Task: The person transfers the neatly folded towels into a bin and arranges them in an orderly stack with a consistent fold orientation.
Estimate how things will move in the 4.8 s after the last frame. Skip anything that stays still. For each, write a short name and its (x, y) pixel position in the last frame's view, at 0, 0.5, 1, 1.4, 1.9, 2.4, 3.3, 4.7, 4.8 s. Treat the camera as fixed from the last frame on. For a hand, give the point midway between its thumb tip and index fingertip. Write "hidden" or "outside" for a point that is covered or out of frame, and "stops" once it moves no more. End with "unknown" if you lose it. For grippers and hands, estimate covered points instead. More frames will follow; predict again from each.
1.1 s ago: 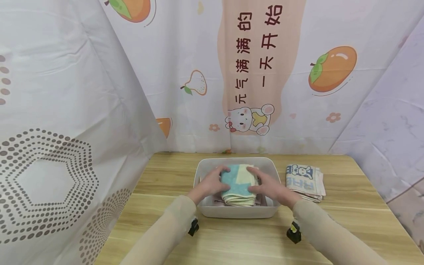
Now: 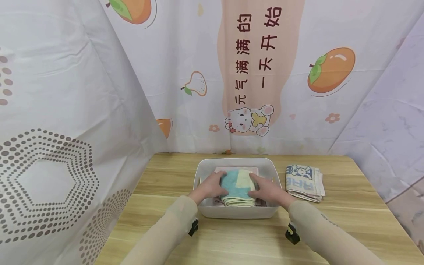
left hand: (226, 184) (226, 186) (225, 186) (223, 185) (217, 177) (207, 171) (195, 174) stops
right hand: (249, 185) (249, 186) (249, 186) (252, 185) (259, 183) (267, 176) (292, 172) (318, 182) (319, 183)

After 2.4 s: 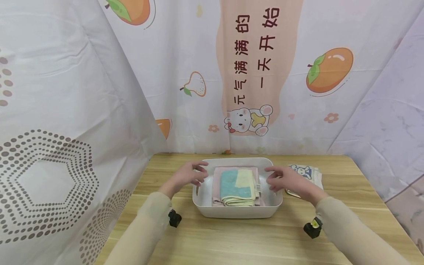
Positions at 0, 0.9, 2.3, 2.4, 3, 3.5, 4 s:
left hand: (207, 171) (194, 174) stops
right hand: (266, 176) (291, 172) (317, 182) (318, 183) (319, 183) (318, 186) (317, 190)

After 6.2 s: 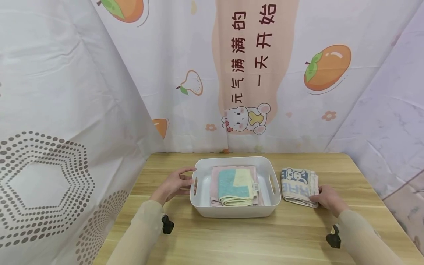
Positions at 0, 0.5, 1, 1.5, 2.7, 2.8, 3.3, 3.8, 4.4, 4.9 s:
folded white cartoon-print towel: (299, 186) (300, 186) (300, 187) (300, 187) (300, 187) (301, 186) (304, 180) (303, 173) (302, 167) (296, 161)
left hand: (192, 176) (192, 176) (192, 176) (192, 176) (192, 176) (192, 176) (192, 176) (192, 176) (193, 176) (190, 167)
right hand: (314, 199) (314, 198) (315, 197) (316, 195) (313, 188) (313, 187) (317, 178) (319, 171) (318, 166) (313, 161)

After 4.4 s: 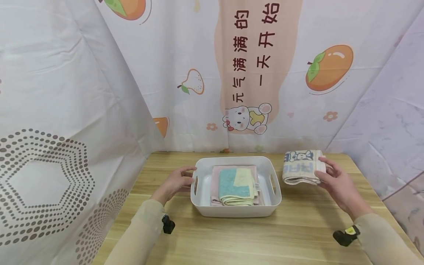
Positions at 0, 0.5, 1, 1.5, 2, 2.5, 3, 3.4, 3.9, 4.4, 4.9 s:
folded white cartoon-print towel: (303, 167) (297, 162) (290, 159) (283, 158) (270, 158) (258, 159) (251, 162) (248, 163) (245, 166) (242, 169) (239, 175)
left hand: (193, 175) (191, 167) (199, 162) (218, 162) (227, 163) (232, 160) (238, 158) (237, 160) (234, 164) (233, 167) (230, 171)
right hand: (319, 167) (314, 161) (306, 158) (298, 157) (285, 157) (271, 157) (264, 160) (261, 164) (259, 164) (256, 167) (252, 171)

